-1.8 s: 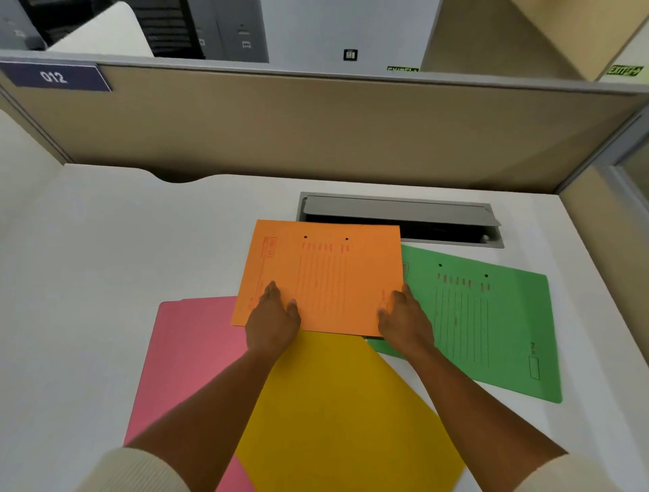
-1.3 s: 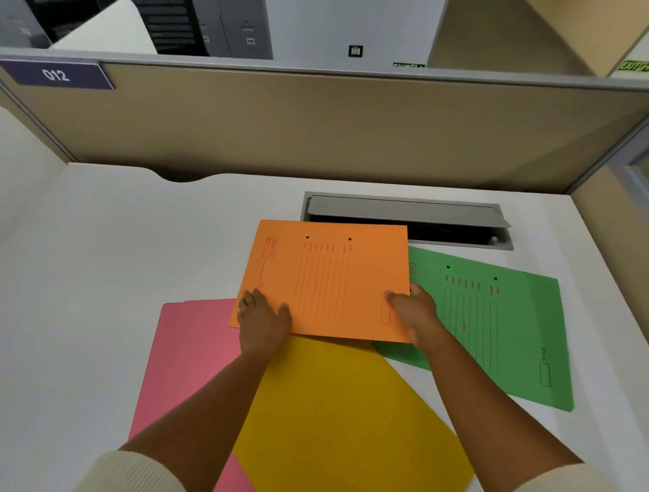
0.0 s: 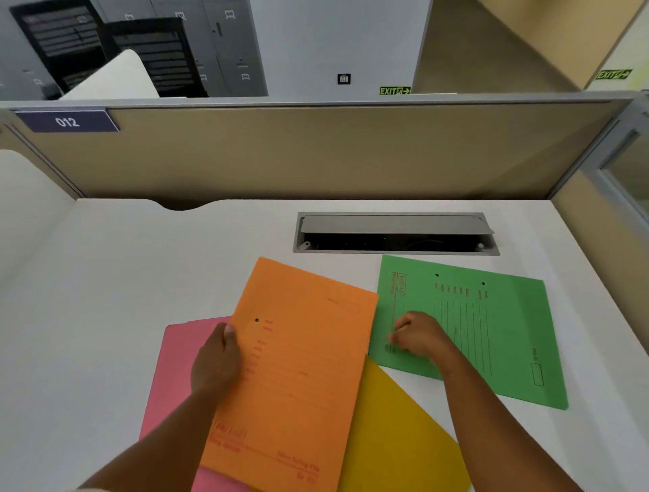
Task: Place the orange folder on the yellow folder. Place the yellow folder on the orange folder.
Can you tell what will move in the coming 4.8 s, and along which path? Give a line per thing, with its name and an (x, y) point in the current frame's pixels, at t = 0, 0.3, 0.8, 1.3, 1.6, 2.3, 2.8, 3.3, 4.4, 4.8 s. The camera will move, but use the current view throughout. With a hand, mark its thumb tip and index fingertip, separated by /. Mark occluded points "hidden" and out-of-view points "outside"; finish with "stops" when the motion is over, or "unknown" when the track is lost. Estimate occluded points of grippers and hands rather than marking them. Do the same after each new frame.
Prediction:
orange folder: (294, 373) (282, 386) (287, 388) (288, 388) (281, 349) (289, 360) (282, 392) (271, 411) hidden hidden
yellow folder: (385, 441) (385, 441) (375, 450) (377, 463) (394, 390) (338, 346) (325, 343) (316, 342) (336, 333) (338, 333)
left hand: (230, 324)/(239, 332) (222, 341)/(228, 348) (228, 342)/(233, 350) (224, 347)/(230, 353) (206, 334)/(216, 338) (262, 323)/(275, 327) (270, 315)/(283, 334) (267, 326)/(271, 320) stops
right hand: (392, 339)/(395, 329) (368, 371)/(380, 354) (360, 389)/(371, 374) (357, 397)/(365, 389) (387, 301)/(384, 293) (286, 313)/(298, 308) (275, 322)/(285, 312) (355, 310)/(360, 304) (386, 291)/(388, 252) (386, 272)/(391, 258)

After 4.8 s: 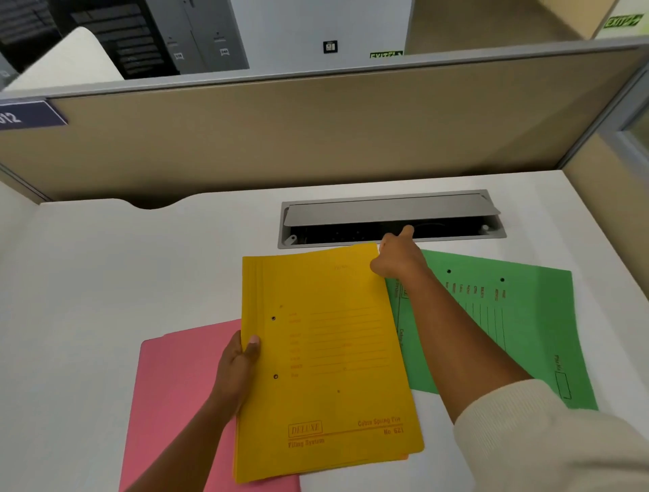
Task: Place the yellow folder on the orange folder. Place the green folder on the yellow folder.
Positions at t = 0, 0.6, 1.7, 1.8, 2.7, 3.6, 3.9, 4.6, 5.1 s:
orange folder: hidden hidden hidden hidden hidden hidden (342, 415) (282, 491) outside
yellow folder: (322, 355) (322, 379) (309, 376) (308, 377) (438, 407) (438, 233) (346, 263) (293, 347) (270, 374)
green folder: (487, 325) (479, 304) (401, 348) (401, 349) (350, 344) (336, 265) (268, 317) (218, 397) (193, 431)
left hand: (253, 335)/(258, 326) (252, 348)/(256, 341) (320, 357)/(289, 341) (319, 355)/(289, 341) (296, 323)/(300, 315) (278, 275)/(275, 260) (213, 315)/(216, 307) (159, 399)/(164, 387) (127, 432)/(139, 422)
right hand: (380, 267)/(385, 250) (375, 274)/(369, 253) (393, 331)/(416, 324) (420, 331)/(448, 328) (377, 319)/(422, 288) (398, 256)/(417, 227) (332, 272)/(340, 259) (296, 351)/(292, 357) (266, 389)/(266, 389)

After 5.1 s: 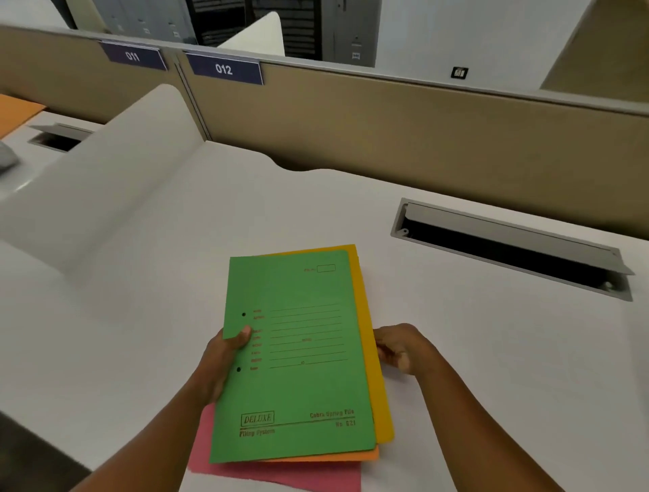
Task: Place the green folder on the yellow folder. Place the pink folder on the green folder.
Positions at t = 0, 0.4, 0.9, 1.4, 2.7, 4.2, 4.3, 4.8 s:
orange folder: (324, 458) (327, 455) (400, 434) (336, 405) (435, 153) hidden hidden hidden
yellow folder: (366, 335) (372, 330) (446, 312) (461, 300) (536, 179) (480, 342) (493, 349) (547, 359)
green folder: (296, 352) (299, 346) (368, 325) (367, 344) (446, 178) hidden hidden hidden
pink folder: (284, 472) (290, 468) (486, 306) (437, 338) (498, 266) (575, 382) (592, 390) (646, 412)
left hand: (251, 330)/(255, 328) (255, 326)/(261, 324) (325, 305)/(325, 302) (357, 310)/(356, 310) (424, 253)/(411, 226) (504, 336)/(502, 340) (521, 346)/(515, 349) (587, 373)/(572, 346)
right hand: (365, 344)/(368, 343) (360, 340)/(354, 328) (494, 242)/(486, 246) (385, 283)/(386, 287) (541, 290)/(561, 267) outside outside outside

